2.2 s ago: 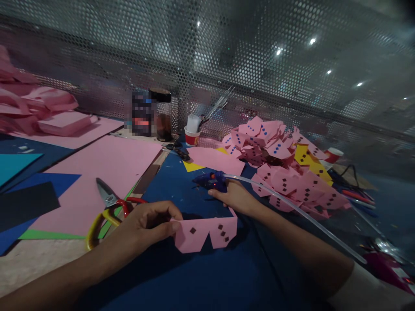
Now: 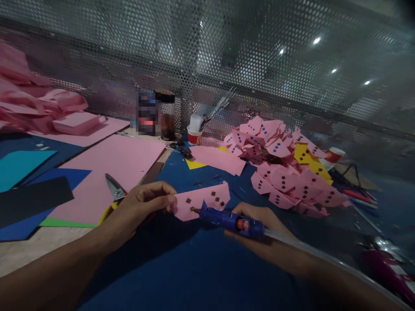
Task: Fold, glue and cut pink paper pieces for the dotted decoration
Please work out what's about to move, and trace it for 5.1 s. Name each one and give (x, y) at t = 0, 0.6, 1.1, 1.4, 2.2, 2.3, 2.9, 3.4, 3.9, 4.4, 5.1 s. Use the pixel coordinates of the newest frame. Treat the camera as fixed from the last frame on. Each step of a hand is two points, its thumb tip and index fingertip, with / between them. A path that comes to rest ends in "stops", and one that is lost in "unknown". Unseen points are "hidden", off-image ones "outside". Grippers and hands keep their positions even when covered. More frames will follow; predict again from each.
pink paper glasses with black diamonds: (202, 199) (202, 200) (202, 199) (202, 200) (201, 198) (201, 197) (201, 196) (202, 197) (207, 218) (213, 224) (216, 234)
blue hot glue gun: (231, 222) (231, 223) (231, 224) (228, 225) (232, 222) (232, 222) (231, 222) (232, 222) (242, 190) (246, 199) (240, 186)
left hand: (178, 196)/(174, 204) (178, 197)/(175, 205) (178, 197)/(175, 204) (179, 198)/(176, 205) (176, 197)/(174, 203) (176, 196)/(173, 203) (177, 194)/(172, 202) (177, 195)/(173, 202) (185, 210)/(182, 216) (195, 219)/(188, 222) (194, 226)/(191, 233)
right hand: (231, 234)/(234, 230) (235, 236)/(233, 229) (237, 236)/(232, 229) (236, 238)/(230, 230) (239, 235)/(233, 228) (239, 235)/(232, 228) (236, 234)/(232, 230) (234, 234)/(233, 229) (232, 208)/(237, 210) (237, 220)/(240, 221) (234, 199)/(239, 206)

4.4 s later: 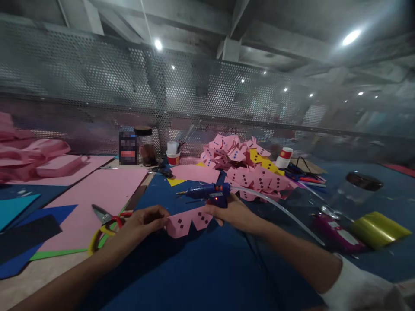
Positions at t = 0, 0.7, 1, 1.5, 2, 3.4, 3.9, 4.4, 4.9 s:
pink paper glasses with black diamonds: (189, 219) (193, 228) (191, 221) (187, 215) (179, 201) stops
blue hot glue gun: (209, 193) (210, 187) (209, 187) (210, 190) (205, 212) (204, 217) stops
left hand: (173, 217)/(169, 223) (175, 224)/(173, 232) (173, 218)/(171, 226) (169, 216)/(168, 222) (161, 204)/(159, 212) stops
right hand: (202, 207)/(209, 211) (206, 198)/(211, 204) (204, 197)/(214, 205) (204, 198)/(209, 203) (201, 221)/(209, 221) (209, 224)/(210, 222) stops

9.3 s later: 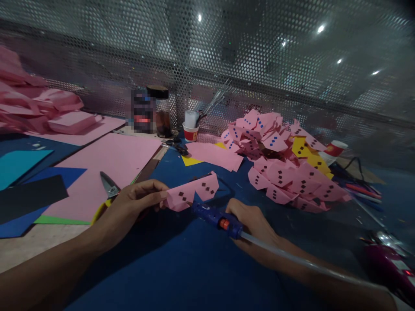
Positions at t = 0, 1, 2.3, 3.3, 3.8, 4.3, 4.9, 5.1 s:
pink paper glasses with black diamonds: (193, 191) (193, 190) (205, 239) (204, 239) (201, 225) (188, 185) stops
blue hot glue gun: (218, 219) (230, 206) (208, 188) (206, 186) (224, 171) (223, 189) (222, 214) (222, 213)
left hand: (171, 193)/(167, 199) (171, 192)/(167, 201) (184, 226)/(180, 235) (183, 226)/(180, 234) (177, 215)/(174, 221) (166, 185)/(162, 194) stops
right hand: (231, 225)/(233, 225) (221, 214)/(226, 217) (205, 197)/(210, 199) (204, 195)/(208, 194) (216, 181)/(221, 188) unknown

